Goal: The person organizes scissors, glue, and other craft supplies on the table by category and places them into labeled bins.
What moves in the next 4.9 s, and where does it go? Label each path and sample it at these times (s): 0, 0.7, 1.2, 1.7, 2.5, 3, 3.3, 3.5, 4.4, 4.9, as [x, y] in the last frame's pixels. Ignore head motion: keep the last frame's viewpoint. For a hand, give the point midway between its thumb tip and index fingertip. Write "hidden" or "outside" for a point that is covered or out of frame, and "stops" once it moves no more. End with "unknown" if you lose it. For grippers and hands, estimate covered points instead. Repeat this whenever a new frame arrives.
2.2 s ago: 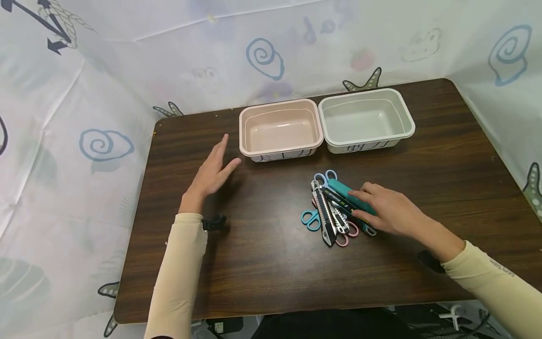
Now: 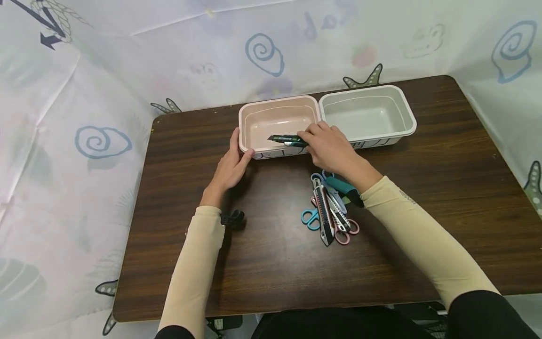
teal utility knife: [344, 187] [344, 187] [344, 187] [344, 187] [344, 187] [344, 187] [348, 191] [349, 191] [349, 188] [330, 167]
right hand: [295, 141] [283, 138] [283, 140] [287, 143] [308, 174] [346, 185] [347, 194] [349, 194] [352, 190] [336, 167]

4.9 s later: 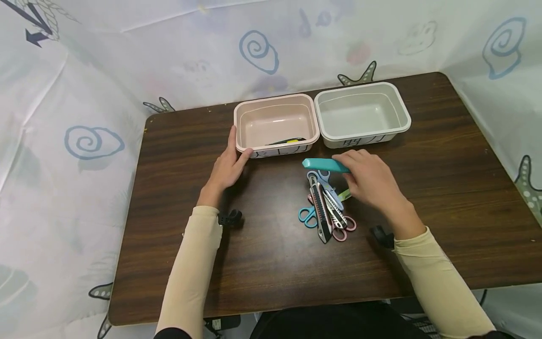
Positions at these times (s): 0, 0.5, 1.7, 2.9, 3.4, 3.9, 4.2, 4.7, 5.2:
teal utility knife: [327, 165] [296, 145] [280, 143] [281, 142] stops
right hand: [332, 165] [300, 145] [276, 140] [276, 142] [288, 144] [309, 178] [314, 195] [314, 205] [316, 207]

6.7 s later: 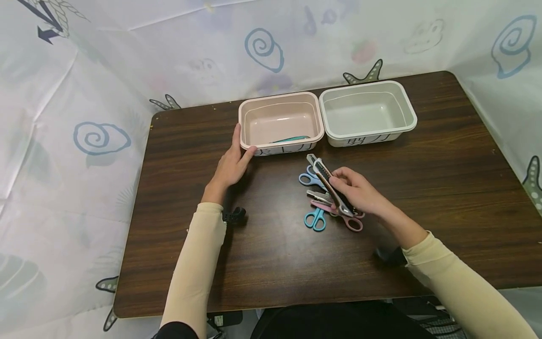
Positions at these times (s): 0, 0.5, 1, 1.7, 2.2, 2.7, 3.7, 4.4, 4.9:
large black, silver and orange utility knife: [330, 186] [317, 158] [302, 137] [290, 134] [286, 136] stops
right hand: [322, 180] [314, 156] [301, 135] [286, 127] [281, 138] [288, 139] [313, 154] [328, 201] [331, 207]

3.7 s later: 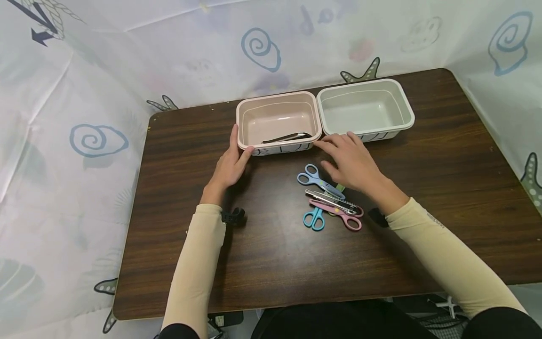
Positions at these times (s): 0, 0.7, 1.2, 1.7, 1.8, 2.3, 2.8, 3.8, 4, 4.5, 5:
slim silver utility knife with black end: [332, 202] [328, 200] [329, 201] [329, 202] [330, 203] [326, 198] [311, 165] [292, 136] [289, 135] [287, 130] [283, 119]
right hand: [310, 153] [326, 201] [330, 206] [331, 208] [332, 208] [327, 202] [315, 170] [297, 136] [293, 133] [287, 130] [285, 133]

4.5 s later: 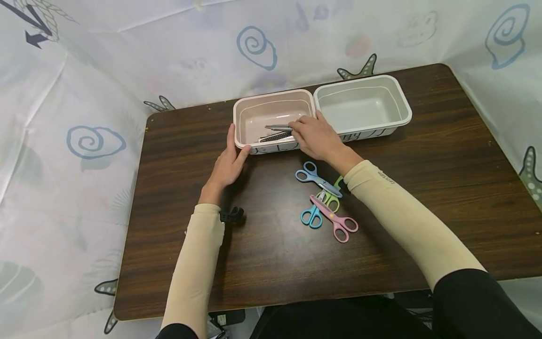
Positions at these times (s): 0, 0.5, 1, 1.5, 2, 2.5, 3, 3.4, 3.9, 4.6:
slim silver utility knife with black end: [284, 128] [280, 118] stops
right hand: [284, 128] [281, 132] [284, 137] [299, 148] [311, 179] [314, 183] [316, 181] [316, 181] [317, 181] [323, 165]

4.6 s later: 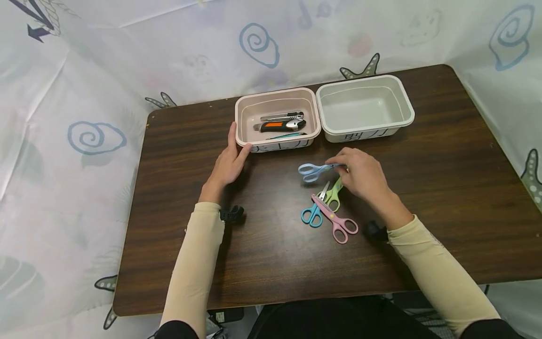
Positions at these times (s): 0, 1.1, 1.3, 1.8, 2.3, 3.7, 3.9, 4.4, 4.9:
pale blue scissors: [321, 169] [354, 120] [353, 121] [349, 126] stops
right hand: [324, 165] [357, 115] [356, 115] [350, 119] [356, 118] [321, 215] [318, 217] [321, 217] [323, 214]

